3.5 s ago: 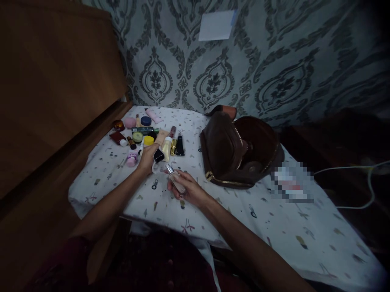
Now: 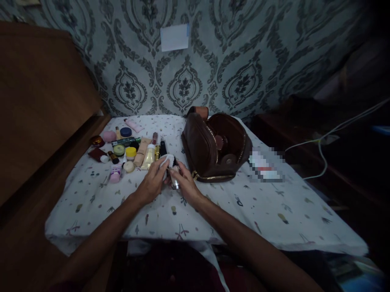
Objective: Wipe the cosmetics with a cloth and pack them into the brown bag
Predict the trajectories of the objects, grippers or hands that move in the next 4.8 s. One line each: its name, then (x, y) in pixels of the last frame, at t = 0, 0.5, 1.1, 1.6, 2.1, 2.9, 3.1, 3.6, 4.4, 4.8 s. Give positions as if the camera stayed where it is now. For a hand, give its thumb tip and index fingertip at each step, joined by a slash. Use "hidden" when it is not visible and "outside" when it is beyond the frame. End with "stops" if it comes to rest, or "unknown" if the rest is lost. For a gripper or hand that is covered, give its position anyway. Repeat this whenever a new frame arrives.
beige foundation bottle with black cap: (174, 179) (173, 174) (173, 172) (168, 178) (171, 178) (171, 175) (173, 174) (171, 176) (172, 172) (172, 171)
white wiping cloth: (168, 161) (160, 173) (157, 165) (154, 164) (162, 168) (158, 169) (159, 171) (160, 171) (163, 176) (169, 181)
left hand: (161, 175)/(170, 160) (168, 176)/(166, 157) (157, 167)/(159, 161) (156, 163)/(157, 161) (158, 170)/(164, 163) (159, 170)/(160, 168) (162, 171)/(162, 170) (163, 172)/(166, 165) (166, 173)/(166, 169) (171, 182)/(172, 177)
right hand: (168, 170)/(168, 163) (173, 164)/(172, 163) (173, 163)/(174, 164) (164, 174)/(161, 170) (169, 166)/(169, 164) (170, 166)/(169, 163) (172, 165)/(172, 163) (170, 165)/(170, 162) (171, 166)/(172, 161) (172, 164)/(171, 167)

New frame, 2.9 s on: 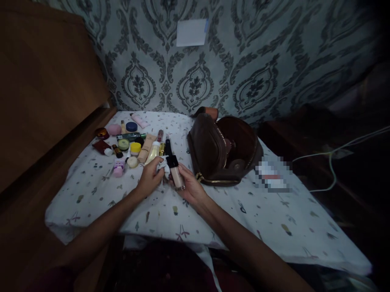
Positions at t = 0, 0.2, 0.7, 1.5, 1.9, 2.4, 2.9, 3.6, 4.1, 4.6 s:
beige foundation bottle with black cap: (176, 174) (178, 173) (176, 176) (177, 172) (178, 171) (181, 173) (180, 172) (179, 171) (178, 165) (179, 168)
white wiping cloth: (163, 167) (165, 169) (166, 169) (168, 175) (174, 181) (171, 177) (177, 186) (170, 174) (172, 174) (169, 179)
left hand: (164, 168)/(165, 166) (167, 170)/(168, 169) (168, 171)/(172, 164) (172, 172)/(171, 168) (177, 182)/(177, 177) (172, 175)/(173, 172) (179, 189)/(180, 181) (173, 171)/(173, 165) (175, 173)/(170, 162) (175, 174)/(174, 177)

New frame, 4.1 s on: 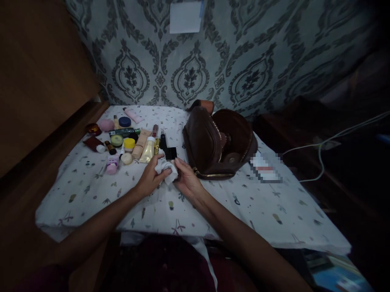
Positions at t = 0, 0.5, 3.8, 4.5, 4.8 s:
white wiping cloth: (167, 170) (164, 175) (157, 167) stops
left hand: (170, 169)/(165, 157) (169, 170)/(169, 173) (166, 167)/(161, 165) stops
right hand: (174, 159)/(175, 159) (176, 161)/(173, 152) (240, 145)/(231, 139) (238, 140)/(230, 141) (237, 140)/(230, 141)

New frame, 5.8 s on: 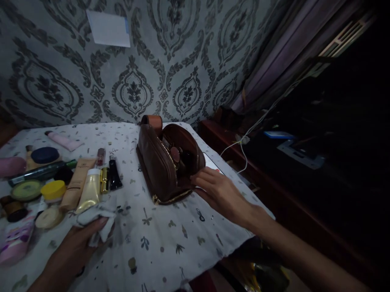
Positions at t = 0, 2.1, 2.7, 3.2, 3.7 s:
white wiping cloth: (97, 222) outside (72, 252) (46, 258) (79, 236)
amber bottle with white cap: hidden outside (93, 231) (95, 240) (105, 224)
left hand: (110, 216)/(104, 213) outside (98, 238)/(92, 226) (62, 227)/(77, 217) (114, 227)/(106, 214)
right hand: (192, 187)/(189, 189) (79, 251)/(83, 244) (86, 255)/(92, 216) (80, 270)/(92, 225) (89, 265)/(94, 218)

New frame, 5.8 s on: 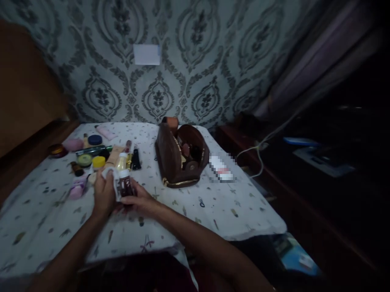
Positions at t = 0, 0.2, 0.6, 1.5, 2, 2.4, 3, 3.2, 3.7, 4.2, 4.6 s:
white wiping cloth: (110, 178) (114, 178) (122, 179) (131, 180) (131, 184) (119, 170) (127, 181) (123, 174) (134, 187) (126, 179) (132, 188)
amber bottle with white cap: (126, 187) (133, 177) (136, 177) (131, 174) (136, 174) (134, 178) (138, 178) (134, 182) (139, 179) (135, 179) (139, 176)
right hand: (119, 200)/(119, 182) (127, 192)/(126, 176) (133, 182)/(131, 171) (134, 175)/(132, 170) (139, 170)/(136, 168) (136, 171)/(134, 171) (138, 170)/(137, 171) (136, 172)/(132, 177) (138, 170)/(137, 172) (137, 171)/(136, 169) (138, 172)/(139, 169)

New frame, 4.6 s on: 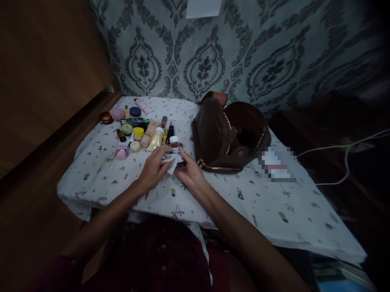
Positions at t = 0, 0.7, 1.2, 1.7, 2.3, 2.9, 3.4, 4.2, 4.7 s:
white wiping cloth: (171, 162) (168, 164) (172, 169) (165, 166) (156, 159) (175, 131) (208, 124) hidden hidden
amber bottle with white cap: (177, 152) (179, 155) (175, 154) (178, 152) (165, 159) (186, 158) (223, 152) (295, 117) (261, 133)
left hand: (171, 158)/(173, 152) (172, 162)/(169, 153) (171, 169)/(174, 154) (172, 165)/(169, 149) (162, 143)/(164, 150) (187, 119)/(179, 123) (221, 114)/(212, 118) (226, 162)/(245, 145) (216, 170)/(245, 162)
right hand: (176, 147)/(178, 145) (182, 145)/(177, 146) (178, 147)/(173, 148) (178, 147)/(174, 146) (173, 152)/(163, 150) (193, 165)/(188, 136) (225, 160)/(223, 121) (314, 111)/(338, 81) (253, 137)/(253, 121)

